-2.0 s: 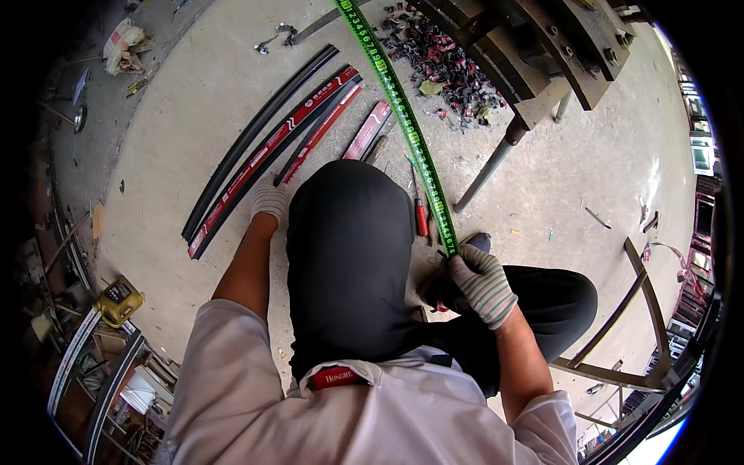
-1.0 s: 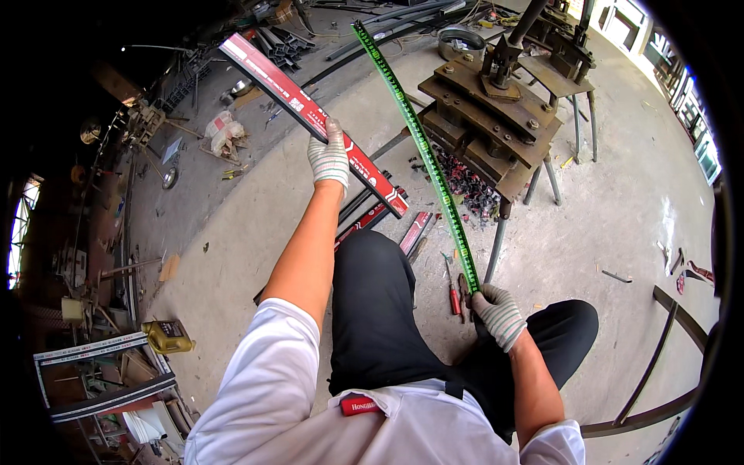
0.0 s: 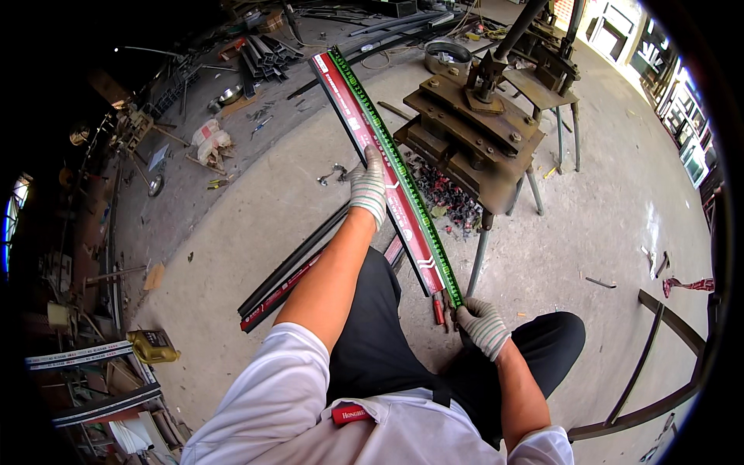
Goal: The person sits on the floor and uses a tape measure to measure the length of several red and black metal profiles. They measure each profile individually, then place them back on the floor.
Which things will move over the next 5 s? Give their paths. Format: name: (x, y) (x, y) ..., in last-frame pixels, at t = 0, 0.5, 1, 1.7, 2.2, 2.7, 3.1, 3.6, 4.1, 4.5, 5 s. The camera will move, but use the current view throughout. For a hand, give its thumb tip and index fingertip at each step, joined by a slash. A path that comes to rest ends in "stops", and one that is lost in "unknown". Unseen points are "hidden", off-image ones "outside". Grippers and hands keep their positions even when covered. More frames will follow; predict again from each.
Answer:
curved red and black metal profile: (381, 171) (386, 171) (390, 176) (371, 176) (362, 177) (362, 173) stops
tape measure with green blade: (406, 172) (408, 174) (406, 177) (398, 196) (409, 212) stops
left hand: (372, 143)/(368, 160) (375, 143)/(375, 157) (377, 143)/(381, 158) (347, 137)/(386, 152) (334, 131)/(371, 145) (347, 128)/(365, 141) (334, 124)/(361, 141) (340, 124)/(360, 139) (328, 123)/(362, 140) (337, 125)/(363, 141) (337, 124)/(361, 139)
right hand: (458, 310)/(453, 316) (459, 309)/(454, 315) (459, 310)/(454, 316) (458, 303)/(454, 307) (465, 301)/(461, 300) (466, 298)/(465, 295) stops

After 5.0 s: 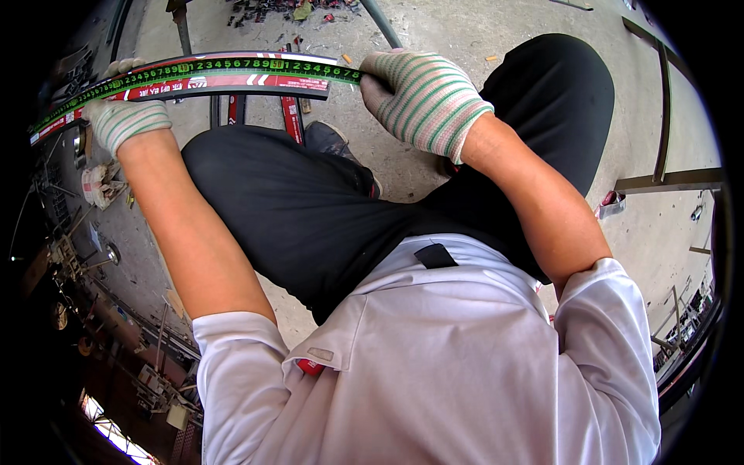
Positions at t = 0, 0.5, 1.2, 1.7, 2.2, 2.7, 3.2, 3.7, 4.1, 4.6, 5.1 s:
curved red and black metal profile: (149, 86) (146, 88) (129, 104) (124, 114) (125, 129) (130, 128) (132, 132) (147, 128) (136, 120) (178, 74) (224, 73)
tape measure with green blade: (188, 66) (184, 69) (306, 18) (312, 47) (343, 167) (314, 85) (421, 122) (422, 108) (424, 111) stops
left hand: (91, 95)/(113, 75) (85, 110)/(122, 67) (86, 136)/(114, 113) (83, 149)/(109, 124) (85, 152)/(112, 136) (91, 154)/(108, 133) (94, 146)/(106, 126) (100, 156)/(113, 134) (104, 157)/(118, 127) (132, 144)/(164, 129) (191, 160)/(178, 161)
right hand: (370, 82)/(370, 78) (370, 85)/(375, 83) (386, 100)/(388, 108) (401, 125)/(408, 135) (402, 193)/(396, 190) (412, 119)/(403, 107) (410, 116)/(415, 104) (403, 95)/(409, 80) (236, 53)/(235, 66) outside outside

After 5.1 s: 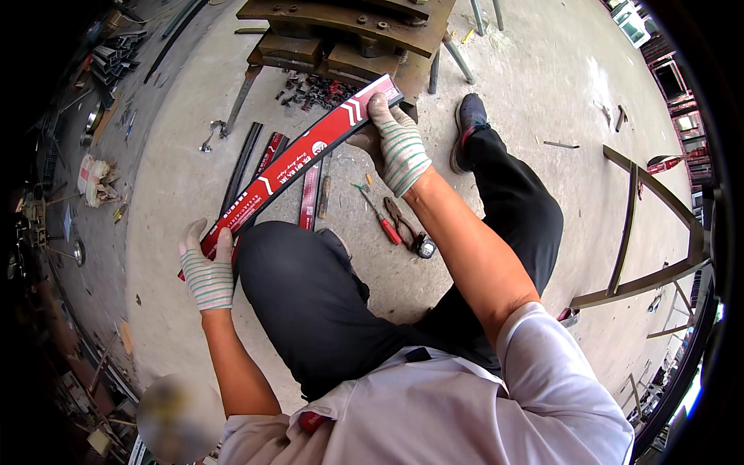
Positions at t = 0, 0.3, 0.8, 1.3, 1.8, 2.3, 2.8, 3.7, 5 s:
curved red and black metal profile: (285, 169) (288, 173) (289, 178) (304, 176) (303, 171) (303, 171) (305, 175) (310, 180) (319, 183)
left hand: (221, 232)/(205, 225) (238, 253)/(227, 244) (238, 258)/(228, 251) (263, 248)/(260, 251) (262, 242)/(257, 248) (254, 243)/(251, 254) (257, 244)/(257, 258) (276, 240)/(273, 252) (286, 249)/(280, 259)
right hand: (379, 94)/(359, 103) (369, 102)/(343, 103) (369, 108)/(337, 105) (353, 99)/(348, 114) (359, 94)/(353, 108) (360, 92)/(353, 105) (362, 92)/(356, 103) (364, 89)/(357, 103) (366, 86)/(357, 100)

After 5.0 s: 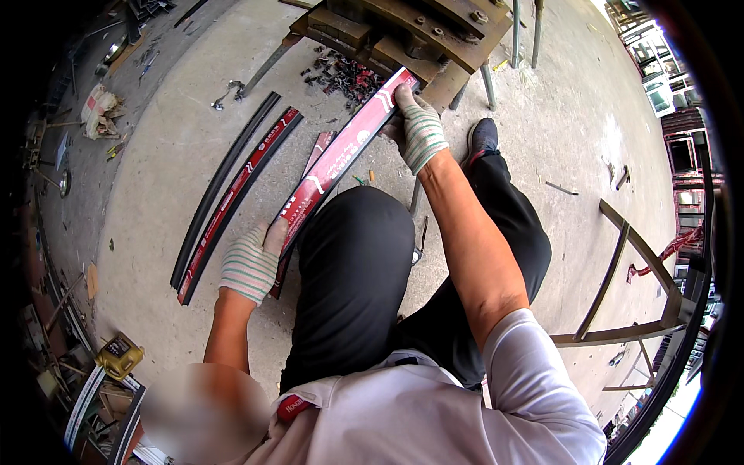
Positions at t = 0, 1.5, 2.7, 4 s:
curved red and black metal profile: (331, 165) (340, 168) (339, 166) (342, 144)
left hand: (283, 223)/(272, 233) (294, 235)/(286, 239) (296, 234)/(281, 247) (309, 186)/(292, 200)
right hand: (401, 85)/(388, 96) (361, 96)/(368, 109) (366, 92)/(369, 103) (365, 112)/(359, 128)

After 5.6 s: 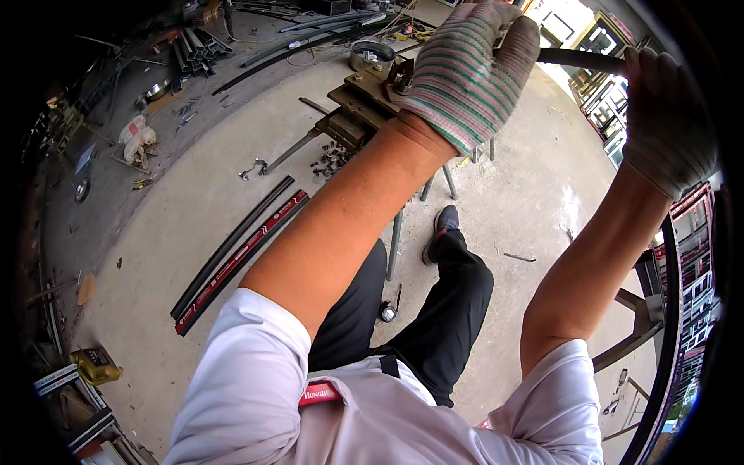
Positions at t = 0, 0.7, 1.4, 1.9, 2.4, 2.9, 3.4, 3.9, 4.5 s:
curved red and black metal profile: hidden (324, 224) (324, 224) (324, 224) (335, 217) (339, 210) (292, 240) (266, 163) (280, 162)
long steel press lever: (570, 58) (502, 134) (459, 197) (464, 195) (435, 75) hidden hidden hidden hidden
left hand: (536, 22)/(521, 20) (603, 260)/(591, 228) (471, 312)/(483, 297) (419, 251)/(422, 229) (323, 254)/(302, 232) (309, 258)/(291, 246) (245, 282)/(238, 271) (274, 214)/(248, 190) (292, 204)/(281, 191)

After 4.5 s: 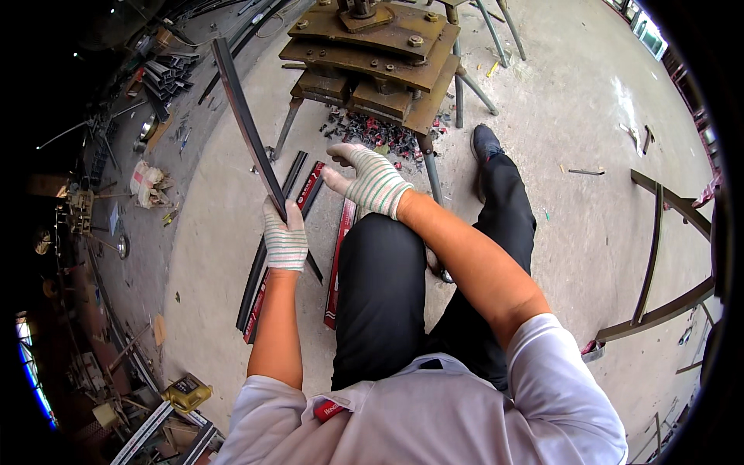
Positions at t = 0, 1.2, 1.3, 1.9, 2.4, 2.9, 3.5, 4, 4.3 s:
curved red and black metal profile: (262, 160) (350, 186) (349, 187) (347, 184) stops
left hand: (291, 202)/(278, 190) (338, 246)/(325, 232) (338, 245)/(325, 231) (335, 245)/(321, 230) (335, 246)/(320, 232) (331, 241)/(315, 230) (333, 244)/(314, 230) (331, 243)/(313, 228) (324, 240)/(308, 223)
right hand: (327, 174)/(333, 150) (356, 147)/(360, 158) (356, 145)/(360, 158) (354, 141)/(354, 158) (354, 139)/(353, 156) stops

